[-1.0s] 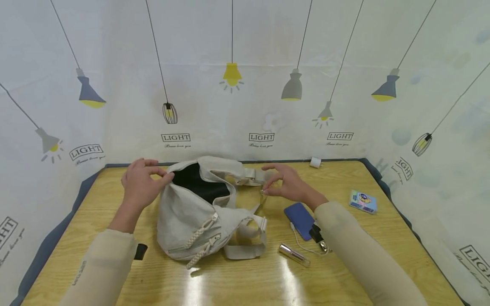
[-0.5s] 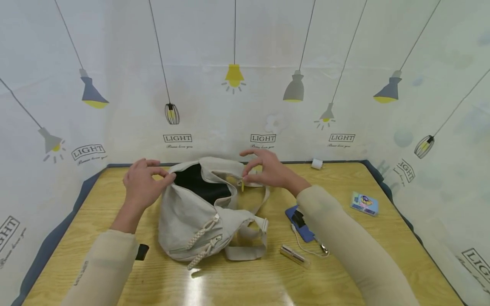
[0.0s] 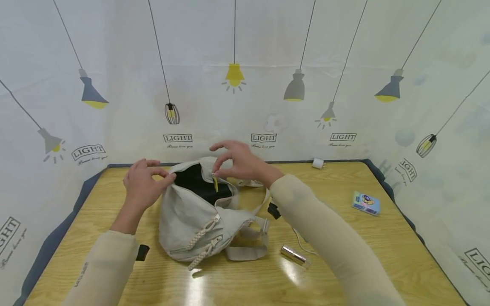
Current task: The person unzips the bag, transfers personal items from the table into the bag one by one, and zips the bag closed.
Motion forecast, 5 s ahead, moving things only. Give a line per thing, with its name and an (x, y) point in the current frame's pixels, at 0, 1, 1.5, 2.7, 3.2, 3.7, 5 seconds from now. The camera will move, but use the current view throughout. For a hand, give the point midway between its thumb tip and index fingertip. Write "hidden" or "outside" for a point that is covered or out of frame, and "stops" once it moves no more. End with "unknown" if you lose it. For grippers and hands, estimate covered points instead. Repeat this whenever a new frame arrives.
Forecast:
small brass key: (215, 183) (193, 187) hidden hidden hidden hidden hidden
blue card holder with clip: (305, 222) (305, 222) (305, 222) (305, 222) (305, 222) (305, 222) (298, 200)
right hand: (218, 174) (194, 181) (208, 172) (289, 183) (303, 203) (300, 212) (301, 199)

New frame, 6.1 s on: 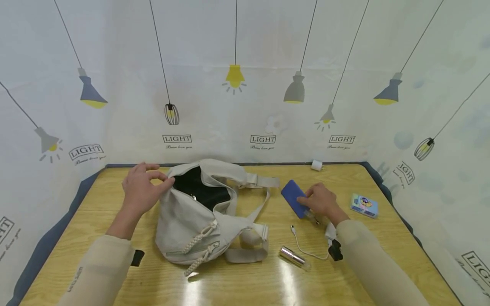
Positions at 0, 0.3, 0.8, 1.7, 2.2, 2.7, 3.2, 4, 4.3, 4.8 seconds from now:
blue card holder with clip: (296, 199) (296, 198) (297, 180) (247, 165) (214, 166) (210, 178) (207, 178) (201, 196) stops
right hand: (299, 198) (301, 193) (303, 179) (256, 163) (224, 165) (218, 179) (217, 181) (211, 194) (211, 192) (237, 173)

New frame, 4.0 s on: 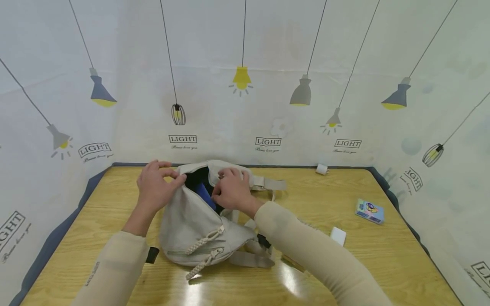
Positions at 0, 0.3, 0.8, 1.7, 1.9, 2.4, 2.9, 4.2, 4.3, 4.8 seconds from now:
white charger with cable: (338, 236) (338, 236) (338, 236) (338, 236) (338, 236) (338, 236) (338, 236) (325, 222) (324, 221) (319, 215)
right hand: (216, 195) (216, 192) (242, 174) (308, 195) (319, 204) (335, 225) (334, 232) (320, 217) (320, 216) (315, 212)

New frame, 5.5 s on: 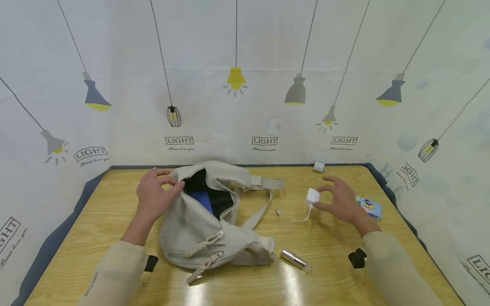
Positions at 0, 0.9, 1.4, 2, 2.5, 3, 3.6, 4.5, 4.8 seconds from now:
white charger with cable: (313, 196) (265, 151) (219, 151) (211, 161) (200, 188) (200, 199) stops
right hand: (312, 196) (268, 155) (225, 154) (216, 163) (206, 186) (205, 197) (219, 186) (279, 209) (284, 226)

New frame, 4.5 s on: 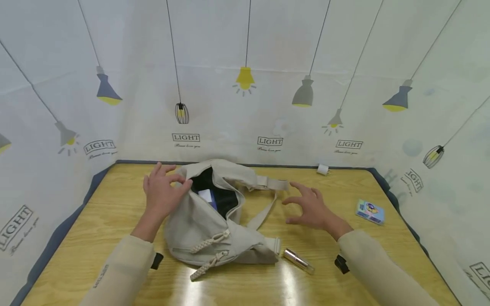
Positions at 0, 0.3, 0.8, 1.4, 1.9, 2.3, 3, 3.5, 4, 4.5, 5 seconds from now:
metallic lipstick tube: (299, 261) (299, 261) (299, 261) (301, 247) (305, 241) (300, 226) (266, 192) (239, 180) (216, 182) (210, 188) (209, 193)
left hand: (192, 182) (192, 182) (193, 183) (192, 183) (193, 182) (193, 183) (198, 188) (202, 194) (200, 191) stops
right hand: (283, 209) (287, 226) (287, 245) (291, 242) (301, 239) (298, 226) (267, 194) (243, 181) (220, 184) (212, 186) (213, 188)

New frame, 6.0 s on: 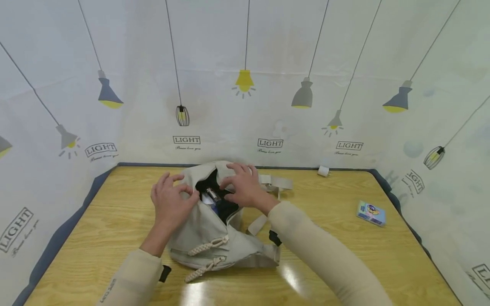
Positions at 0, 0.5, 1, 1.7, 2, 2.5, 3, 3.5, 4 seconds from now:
left hand: (198, 193) (195, 191) (189, 187) (191, 188) stops
right hand: (226, 191) (256, 181) (276, 182) (299, 183) (308, 182) (317, 176) stops

